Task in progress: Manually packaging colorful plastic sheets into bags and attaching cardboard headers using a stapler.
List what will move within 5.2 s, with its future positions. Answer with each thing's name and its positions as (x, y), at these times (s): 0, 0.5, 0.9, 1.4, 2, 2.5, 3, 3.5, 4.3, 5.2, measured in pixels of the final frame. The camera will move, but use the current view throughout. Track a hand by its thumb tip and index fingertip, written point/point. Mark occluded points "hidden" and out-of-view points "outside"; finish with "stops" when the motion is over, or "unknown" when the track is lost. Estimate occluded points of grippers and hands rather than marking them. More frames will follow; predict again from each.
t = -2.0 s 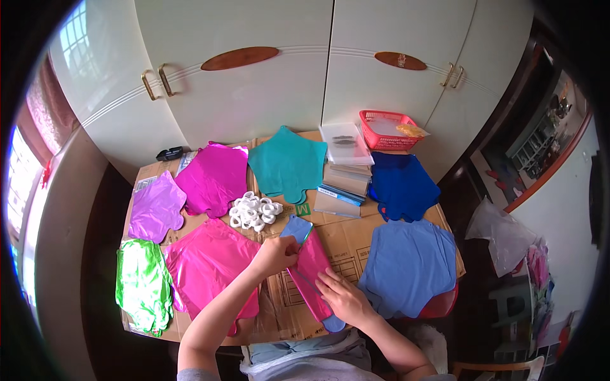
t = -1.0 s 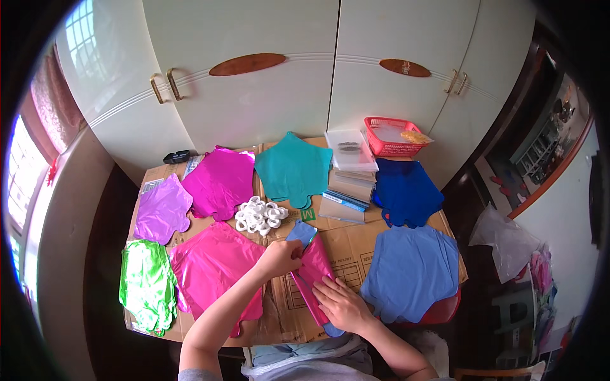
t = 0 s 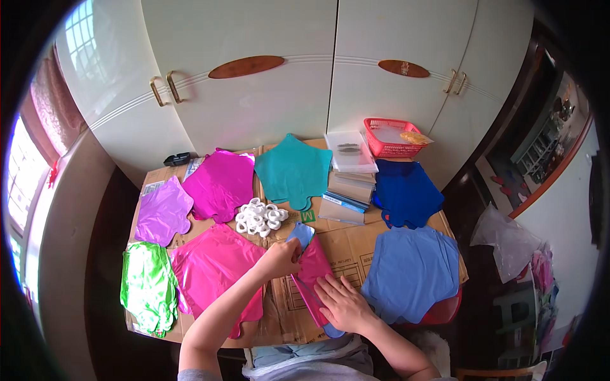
left hand: (298, 265)/(296, 252) (331, 295)/(335, 264) (318, 267)/(323, 244) (298, 260)/(290, 254) (304, 260)/(298, 256) (308, 253)/(298, 255) (313, 285)/(313, 254) (313, 305)/(312, 262) (308, 286)/(303, 260) (299, 265)/(294, 260)

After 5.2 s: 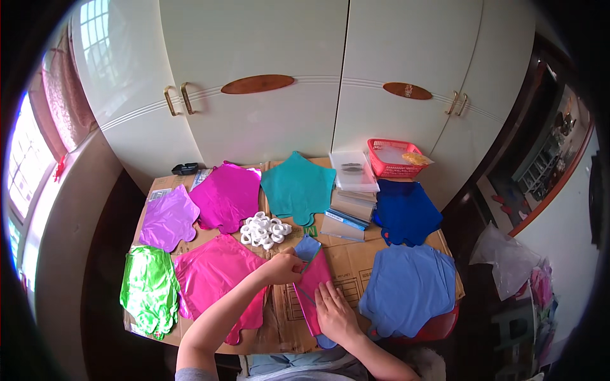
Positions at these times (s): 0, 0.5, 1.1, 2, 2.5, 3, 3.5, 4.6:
left hand: (299, 278)/(295, 273) (298, 279)/(295, 273) (321, 280)/(328, 260) unknown
right hand: (318, 309)/(319, 291) (319, 309)/(318, 291) (318, 310)/(317, 293) (340, 298)/(336, 286) (331, 291)/(329, 276) (342, 325)/(338, 307) (330, 314)/(330, 303) (321, 307)/(315, 297)

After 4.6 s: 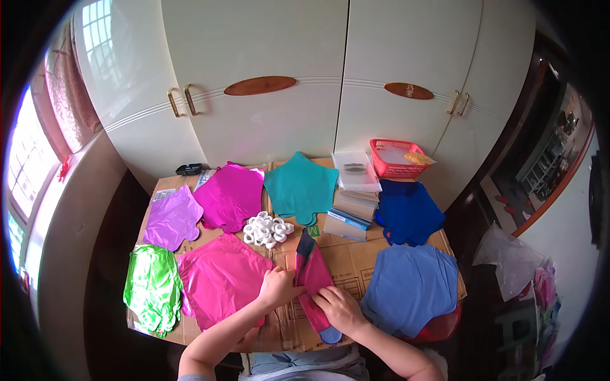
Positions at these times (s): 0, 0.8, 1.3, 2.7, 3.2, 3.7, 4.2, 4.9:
pink and blue foil balloon bundle: (315, 284) (315, 284) (315, 285) (318, 299) (328, 304) (328, 310) stops
left hand: (304, 289)/(291, 282) (304, 290)/(294, 287) (304, 292)/(294, 286) (301, 295)/(305, 289) (300, 305)/(311, 290) (300, 307)/(311, 291) (296, 310)/(310, 293) (295, 315)/(309, 297)
right hand: (323, 306)/(317, 296) (319, 301)/(320, 289) (319, 299)/(326, 283) (320, 298)/(326, 287) (325, 306)/(328, 286) (331, 290)/(319, 283) (333, 293)/(321, 288) (336, 307)/(320, 300)

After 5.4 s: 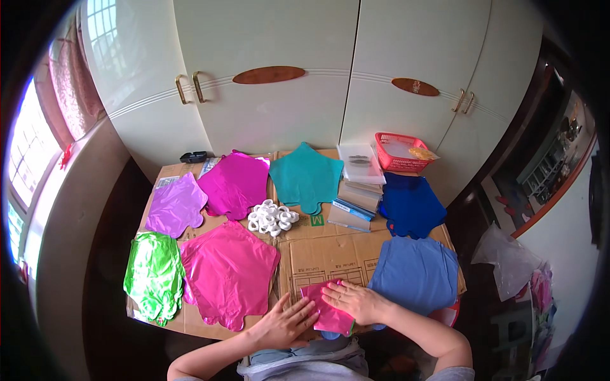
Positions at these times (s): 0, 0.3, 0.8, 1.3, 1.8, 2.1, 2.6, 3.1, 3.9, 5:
pink and blue foil balloon bundle: (328, 308) (329, 331) (318, 288) (320, 285) (324, 283) (326, 283) (326, 283) (332, 283) (330, 287) (325, 288)
left hand: (309, 340)/(317, 313) (308, 347)/(320, 337) (295, 286)/(297, 283) (298, 281)/(295, 283) (305, 278)/(300, 281) (306, 276)/(303, 279) (304, 273)/(302, 269) (305, 284)/(306, 280) (305, 294)/(307, 289) (340, 228)/(341, 220)
right hand: (343, 313)/(325, 295) (345, 333)/(328, 321) (333, 289)/(334, 293) (338, 276)/(334, 275) (338, 274)/(339, 273) (339, 269)/(339, 265) (337, 268)/(337, 266) (341, 261)/(340, 260) (336, 276)/(332, 269) (328, 296)/(322, 276)

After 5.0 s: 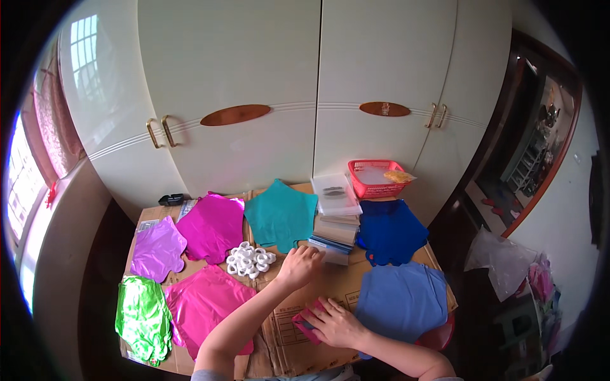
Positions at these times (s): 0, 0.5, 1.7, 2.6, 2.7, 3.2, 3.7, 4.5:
pink and blue foil balloon bundle: (310, 324) (325, 360) (300, 311) stops
cardboard backing card with blue edge: (331, 251) (305, 300) (304, 299) (297, 303) stops
small white ribbon coil: hidden hidden (272, 257) (272, 257) (270, 257) (292, 283) (304, 295) hidden
left hand: (319, 264)/(320, 256) (276, 323)/(281, 317) (285, 344)/(294, 328) (315, 363)/(310, 335) (322, 360)/(314, 334) (324, 361)/(316, 333) (322, 360)/(315, 334) (308, 350)/(309, 331)
right hand: (313, 331)/(305, 313) (332, 365)/(318, 351) (288, 308)/(298, 299) (282, 269)/(280, 261) (275, 260)/(273, 254) (297, 284)/(298, 281) (306, 303)/(301, 283) (302, 309)/(304, 307)

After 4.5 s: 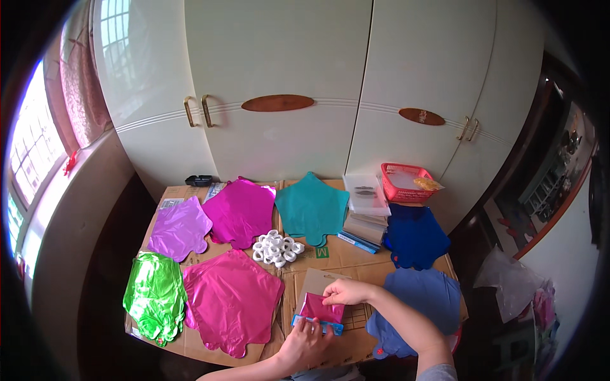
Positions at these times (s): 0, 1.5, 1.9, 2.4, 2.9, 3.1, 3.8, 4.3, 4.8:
pink and blue foil balloon bundle: (322, 309) (323, 308) (323, 308) (324, 308) (323, 307) (320, 306) (319, 305) (329, 319) (327, 318)
cardboard backing card with blue edge: (322, 300) (324, 298) (324, 298) (324, 298) (323, 297) (321, 297) (321, 297) (332, 309) (330, 309)
clear plastic bag: hidden (366, 192) (366, 195) (367, 197) (366, 198) (363, 214) (353, 275) (351, 276) (348, 279)
left hand: (324, 345)/(328, 326) (320, 333)/(328, 323) (322, 333)/(329, 324) (323, 332)/(327, 324) (323, 332)/(326, 324) (320, 331)/(324, 320) (310, 327)/(317, 319) (320, 344)/(329, 335) (318, 341)/(325, 335)
right hand: (323, 304)/(324, 302) (366, 208)/(361, 198) (368, 218)/(369, 216) (368, 218)/(368, 214) (382, 202)/(385, 202) (367, 236)/(368, 233) (359, 288)/(360, 285) (349, 284)/(346, 281) (343, 294)/(340, 290)

